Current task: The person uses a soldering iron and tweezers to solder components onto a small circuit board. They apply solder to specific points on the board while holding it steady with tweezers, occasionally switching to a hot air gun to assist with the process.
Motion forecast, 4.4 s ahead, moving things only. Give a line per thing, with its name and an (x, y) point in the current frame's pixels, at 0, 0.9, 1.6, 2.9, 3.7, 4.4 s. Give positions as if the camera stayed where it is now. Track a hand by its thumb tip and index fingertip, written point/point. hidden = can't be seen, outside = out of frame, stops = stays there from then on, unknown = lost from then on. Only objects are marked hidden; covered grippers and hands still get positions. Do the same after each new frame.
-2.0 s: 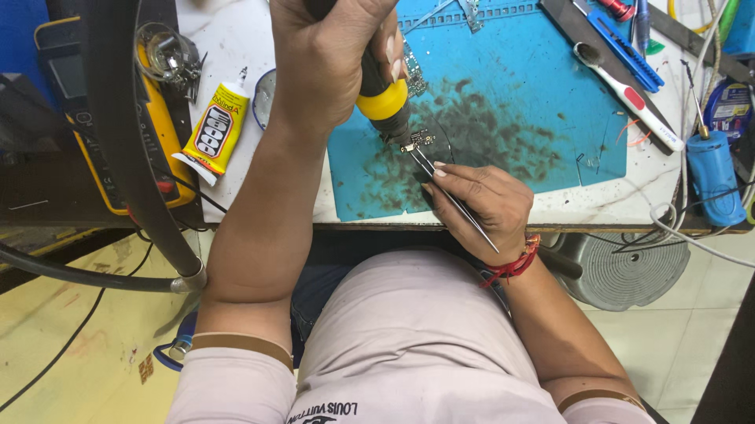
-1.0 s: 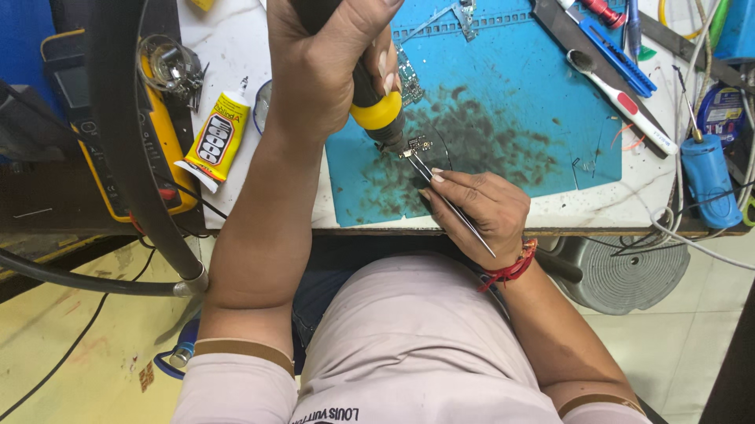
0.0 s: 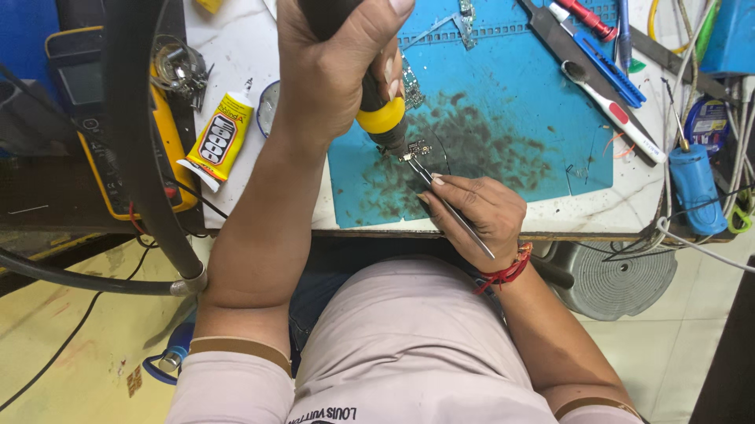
left hand: (399, 3)/(391, 37) (407, 2)/(398, 43) (399, 2)/(393, 36) (406, 5)/(390, 43) (391, 11)/(389, 46) (388, 12)/(384, 54)

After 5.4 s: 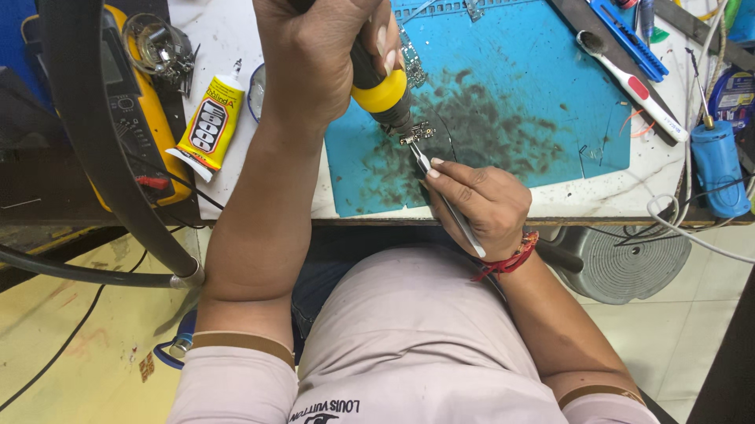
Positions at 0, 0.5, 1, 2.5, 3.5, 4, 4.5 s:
black and yellow hot air gun: (368, 73) (368, 72) (348, 47) outside stops
metal tweezers: (447, 199) (447, 199) (499, 163) (472, 177) (466, 195) (468, 185) (462, 226)
tiny silver connector: (409, 140) (409, 139) (432, 149) stops
left hand: outside/(371, 25) outside/(370, 25) outside/(310, 7) (386, 146)/(383, 121) (405, 160)/(392, 133) (409, 169)/(403, 138) (404, 223)/(421, 193)
right hand: (432, 183)/(431, 172) (434, 183)/(429, 174) (474, 148)/(487, 137) (447, 156)/(455, 150) (442, 177)/(454, 170) (446, 174)/(460, 167) (420, 221)/(427, 206)

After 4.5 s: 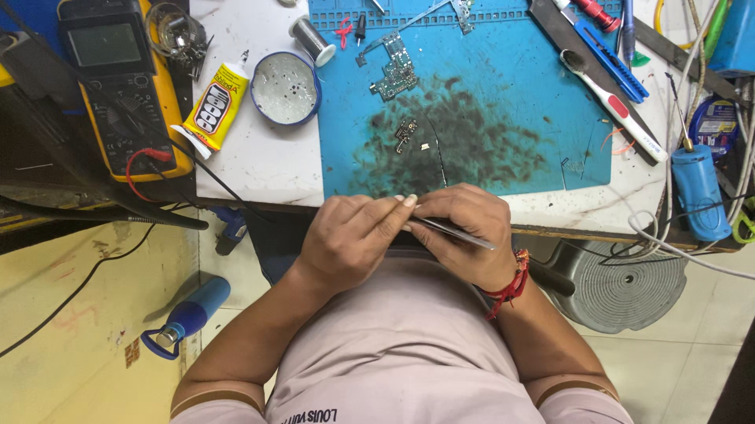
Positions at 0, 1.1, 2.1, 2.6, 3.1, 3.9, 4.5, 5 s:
metal tweezers: (448, 230) (190, 240) (352, 146) stops
left hand: (393, 223)/(411, 194) (215, 240)/(190, 227) (391, 149)/(378, 146) stops

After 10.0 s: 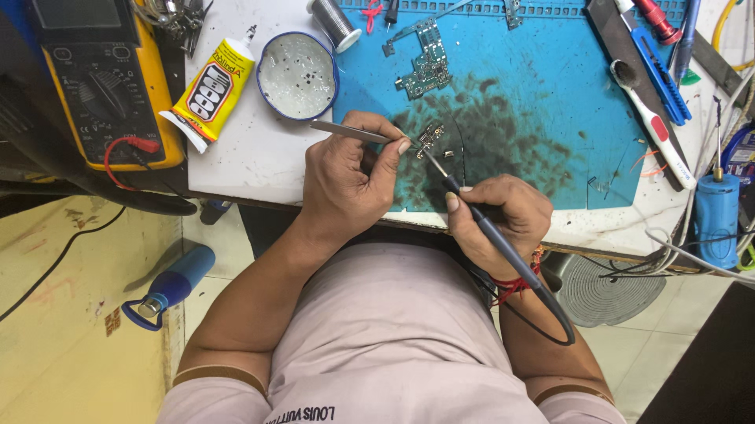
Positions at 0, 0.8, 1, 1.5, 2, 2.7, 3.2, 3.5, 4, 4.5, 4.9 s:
metal tweezers: (361, 135) (362, 135) (362, 135) (361, 135) (360, 134) (358, 128) (353, 126) (272, 147) (243, 98) (291, 98) (301, 119)
dark blue soldering iron: (487, 227) (486, 233) (486, 233) (486, 229) (487, 226) (508, 223) (542, 222) (545, 225) (497, 216) (487, 218) (485, 220)
left hand: (405, 140)/(393, 135) (405, 139)/(392, 135) (405, 139)/(393, 136) (404, 138)/(392, 135) (406, 139)/(392, 134) (403, 134)/(391, 132) (396, 132)/(387, 124) (324, 129)/(313, 113) (288, 82)/(271, 64) (330, 78)/(321, 67) (328, 88)/(328, 80)
right hand: (453, 192)/(470, 196) (449, 197)/(466, 199) (450, 196)/(467, 199) (451, 195)/(467, 198) (452, 195)/(469, 197) (473, 181)/(487, 180) (508, 172)/(521, 178) (508, 182)/(519, 187) (471, 176)/(482, 173) (461, 177)/(474, 178) (458, 177)/(471, 179)

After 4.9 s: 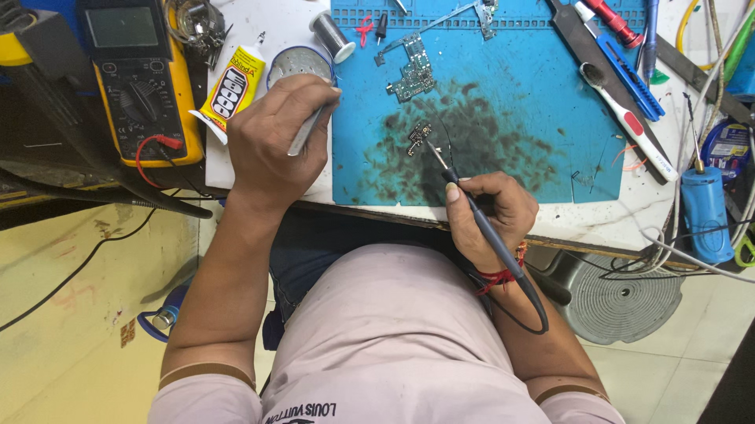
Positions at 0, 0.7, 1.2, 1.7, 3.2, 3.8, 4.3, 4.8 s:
metal tweezers: (307, 127) (365, 165) (363, 161) (369, 163) (356, 149) (368, 145) stops
dark blue soldering iron: (481, 223) (484, 223) (475, 227) (466, 233) stops
spool of solder wire: (333, 37) (364, 90) (371, 97) (373, 104) (379, 99) stops
left hand: (331, 101)/(330, 92) (396, 148)/(397, 140) (400, 153)/(394, 146) (406, 157)/(398, 149) (395, 141)/(386, 132) (401, 149)/(395, 143) stops
right hand: (454, 182)/(467, 184) (456, 186)/(469, 184) (446, 191)/(460, 192) (436, 198)/(453, 200) stops

